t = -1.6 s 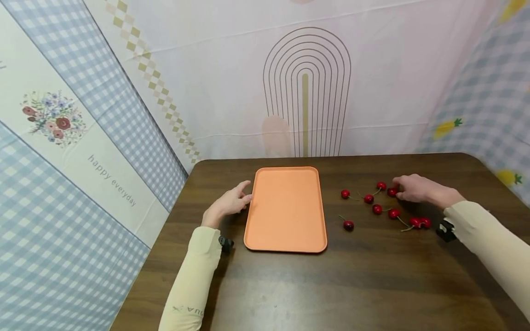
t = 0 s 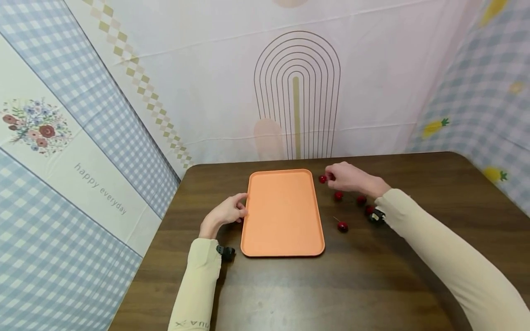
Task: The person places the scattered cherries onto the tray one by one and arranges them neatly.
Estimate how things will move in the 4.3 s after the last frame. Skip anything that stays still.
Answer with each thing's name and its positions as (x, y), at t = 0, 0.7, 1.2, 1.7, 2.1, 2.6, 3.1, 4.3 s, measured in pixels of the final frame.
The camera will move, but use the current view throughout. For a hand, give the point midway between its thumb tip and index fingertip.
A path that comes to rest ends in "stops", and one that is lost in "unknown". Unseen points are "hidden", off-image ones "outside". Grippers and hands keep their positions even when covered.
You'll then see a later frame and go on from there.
red cherry: (323, 179) (279, 197) (262, 206) stops
right hand: (332, 183) (291, 199) (272, 207) (269, 207) (269, 205) (273, 203) (293, 188) (340, 194)

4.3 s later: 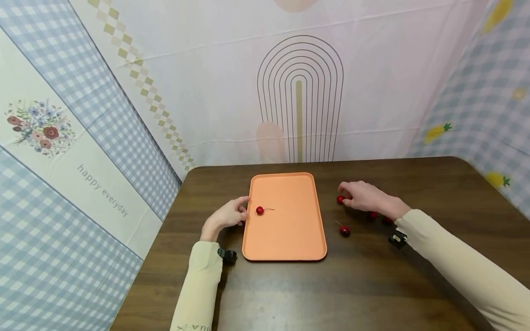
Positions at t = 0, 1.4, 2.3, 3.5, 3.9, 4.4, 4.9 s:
red cherry: (340, 200) (326, 193) (289, 198) (280, 207) stops
right hand: (343, 197) (338, 197) (302, 199) (295, 207) (310, 199) (329, 203) (339, 218)

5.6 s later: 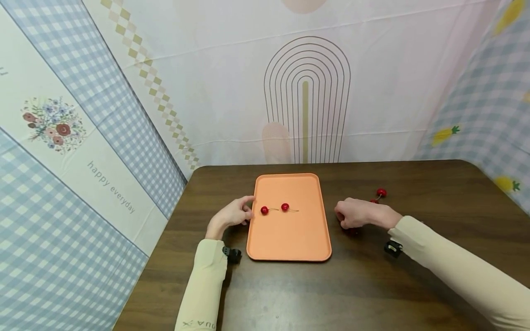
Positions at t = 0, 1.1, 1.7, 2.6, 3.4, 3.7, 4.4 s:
red cherry: hidden (331, 217) (308, 206) (301, 208) stops
right hand: (345, 223) (331, 206) (315, 203) (305, 221) (327, 198) (341, 188) (365, 190)

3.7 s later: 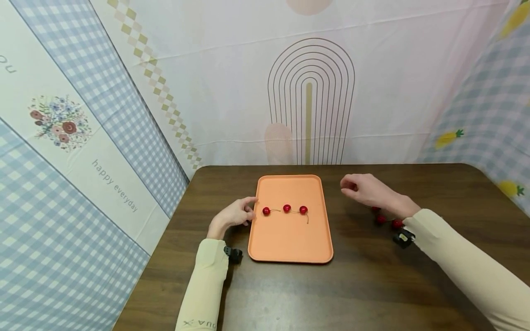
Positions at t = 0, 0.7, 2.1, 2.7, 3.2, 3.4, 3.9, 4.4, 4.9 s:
red cherry: hidden hidden (374, 191) (342, 189) (314, 202) (301, 208) (277, 221) (270, 228) (269, 228)
right hand: (343, 190) (368, 193) (382, 197) (351, 195) (324, 205) (314, 211) (289, 220) (281, 227) (281, 224)

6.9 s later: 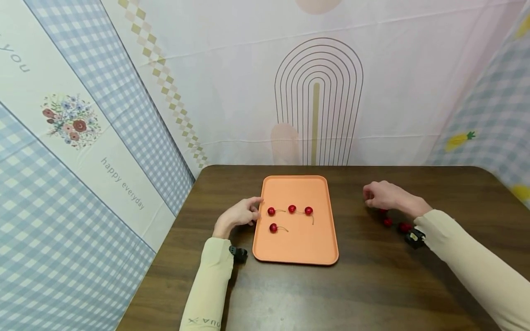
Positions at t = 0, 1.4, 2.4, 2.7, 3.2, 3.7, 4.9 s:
red cherry: hidden (382, 207) (336, 209) (322, 212) (303, 219) (295, 225) (293, 227)
right hand: (368, 203) (375, 198) (340, 200) (326, 205) (307, 213) (298, 218) (310, 229)

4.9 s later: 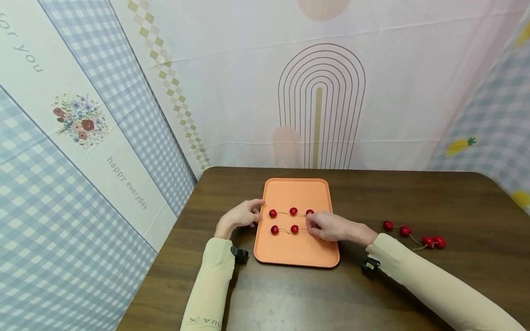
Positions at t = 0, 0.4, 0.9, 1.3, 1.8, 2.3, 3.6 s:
red cherry: (388, 225) (388, 225) (388, 225) (388, 225) (388, 225) (388, 225) (372, 212)
right hand: (312, 231) (313, 231) (328, 215) (351, 208) (380, 215) (396, 226) (383, 217)

